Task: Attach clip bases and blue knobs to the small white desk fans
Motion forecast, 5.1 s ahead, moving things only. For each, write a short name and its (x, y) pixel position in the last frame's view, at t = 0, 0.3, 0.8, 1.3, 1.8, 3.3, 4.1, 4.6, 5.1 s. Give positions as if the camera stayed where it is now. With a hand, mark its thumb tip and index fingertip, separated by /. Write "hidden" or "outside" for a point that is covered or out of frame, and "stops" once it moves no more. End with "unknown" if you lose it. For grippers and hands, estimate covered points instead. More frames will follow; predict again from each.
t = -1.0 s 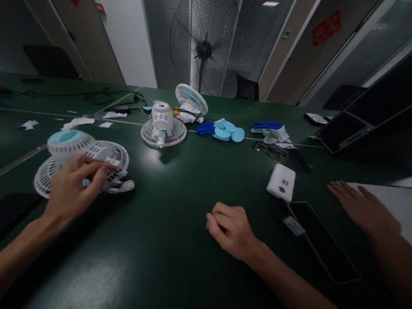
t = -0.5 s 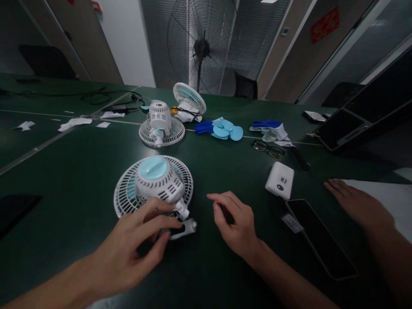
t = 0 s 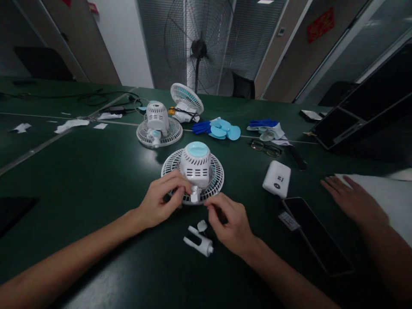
white forked clip bracket: (199, 243) (199, 243) (188, 225) (183, 207) (183, 202) (181, 198) (181, 202) stops
white knob screw: (202, 226) (201, 225) (214, 205) (212, 197) (202, 198) (190, 201) (190, 198) stops
left hand: (183, 191)/(191, 197) (172, 210)/(183, 206) (185, 255)/(199, 248) (178, 233)/(195, 226) (179, 222)/(195, 213) (180, 219)/(190, 212) (177, 208)/(183, 189) (179, 210)/(187, 189) (179, 211)/(186, 190)
right hand: (210, 209)/(205, 207) (193, 228)/(194, 223) (212, 198)/(213, 205) (215, 205)/(208, 192) (205, 203)/(201, 193) (204, 217)/(190, 209) (203, 215)/(193, 201) (205, 213)/(198, 193) (204, 216)/(197, 195)

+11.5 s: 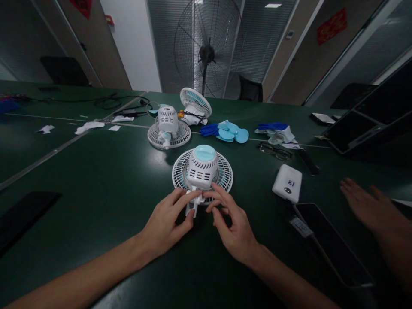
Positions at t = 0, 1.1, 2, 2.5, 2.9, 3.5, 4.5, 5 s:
right hand: (215, 212)/(213, 185) (208, 208)/(197, 202) (340, 235)/(325, 221) unknown

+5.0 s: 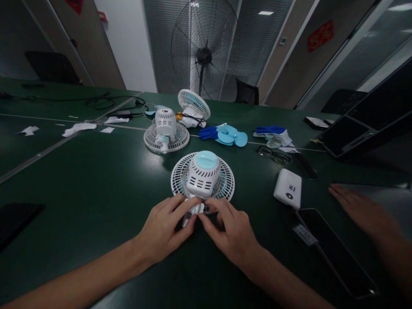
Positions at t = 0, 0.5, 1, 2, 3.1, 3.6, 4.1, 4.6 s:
right hand: (202, 214)/(202, 206) (205, 209)/(202, 208) (204, 216)/(201, 204) (201, 212)/(201, 221) (207, 215)/(202, 208) (206, 216)/(202, 211) (206, 218)/(201, 207) (202, 206)/(204, 221)

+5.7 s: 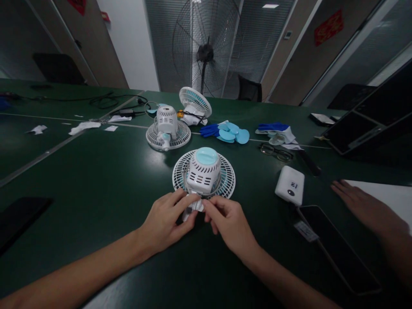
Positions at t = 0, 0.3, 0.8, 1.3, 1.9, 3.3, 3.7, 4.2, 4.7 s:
white desk fan with blue cap: (204, 174) (204, 173) (196, 185) (154, 168) (96, 145) stops
white forked clip bracket: (190, 209) (190, 208) (163, 208) (121, 191) (59, 165) stops
white desk fan without cap: (167, 129) (167, 129) (167, 129) (167, 129) (172, 128) (216, 175) (228, 181) stops
white forked clip bracket: hidden hidden hidden hidden hidden (214, 215) (218, 232) (203, 229) (204, 233)
blue knob screw: hidden hidden hidden hidden hidden (161, 176) (161, 176) (154, 186) (208, 223)
left hand: (193, 212)/(200, 199) (193, 211)/(199, 199) (169, 210)/(174, 201) unknown
right hand: (204, 202)/(204, 215) (204, 209)/(203, 206) (225, 193)/(221, 205) (239, 178)/(234, 187) (238, 178)/(233, 187) (237, 191)/(229, 185) (236, 211)/(222, 210) (228, 217)/(214, 220) (215, 231)/(205, 228)

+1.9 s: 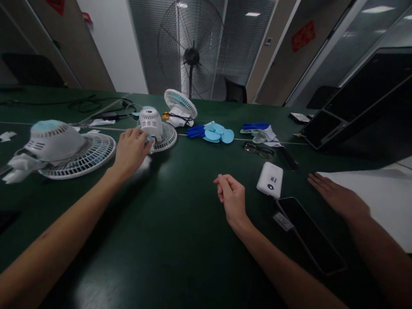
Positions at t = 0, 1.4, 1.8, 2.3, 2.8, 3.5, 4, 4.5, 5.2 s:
white desk fan without cap: (153, 130) (196, 173) (204, 178) stops
white forked clip bracket: hidden (196, 213) (199, 229) (180, 226) (182, 230) (178, 223) (181, 214) (180, 208) (181, 210)
blue knob screw: hidden (142, 178) (142, 178) (136, 188) (181, 219) (200, 206) (200, 204) (196, 204) (198, 200)
left hand: (154, 143)/(151, 136) (173, 196)/(180, 194) (189, 242)/(200, 231) (137, 193)/(142, 185) (178, 234)/(181, 215) (173, 240)/(184, 237) (179, 230)/(184, 215) (184, 223)/(180, 196) (182, 224)/(183, 197)
right hand: (219, 175)/(216, 185) (217, 188)/(209, 182) (214, 206)/(198, 206) (206, 213)/(192, 216) (194, 228)/(182, 226) (205, 209)/(205, 205) (201, 206)/(200, 205) (199, 206)/(197, 208) (197, 203)/(198, 205)

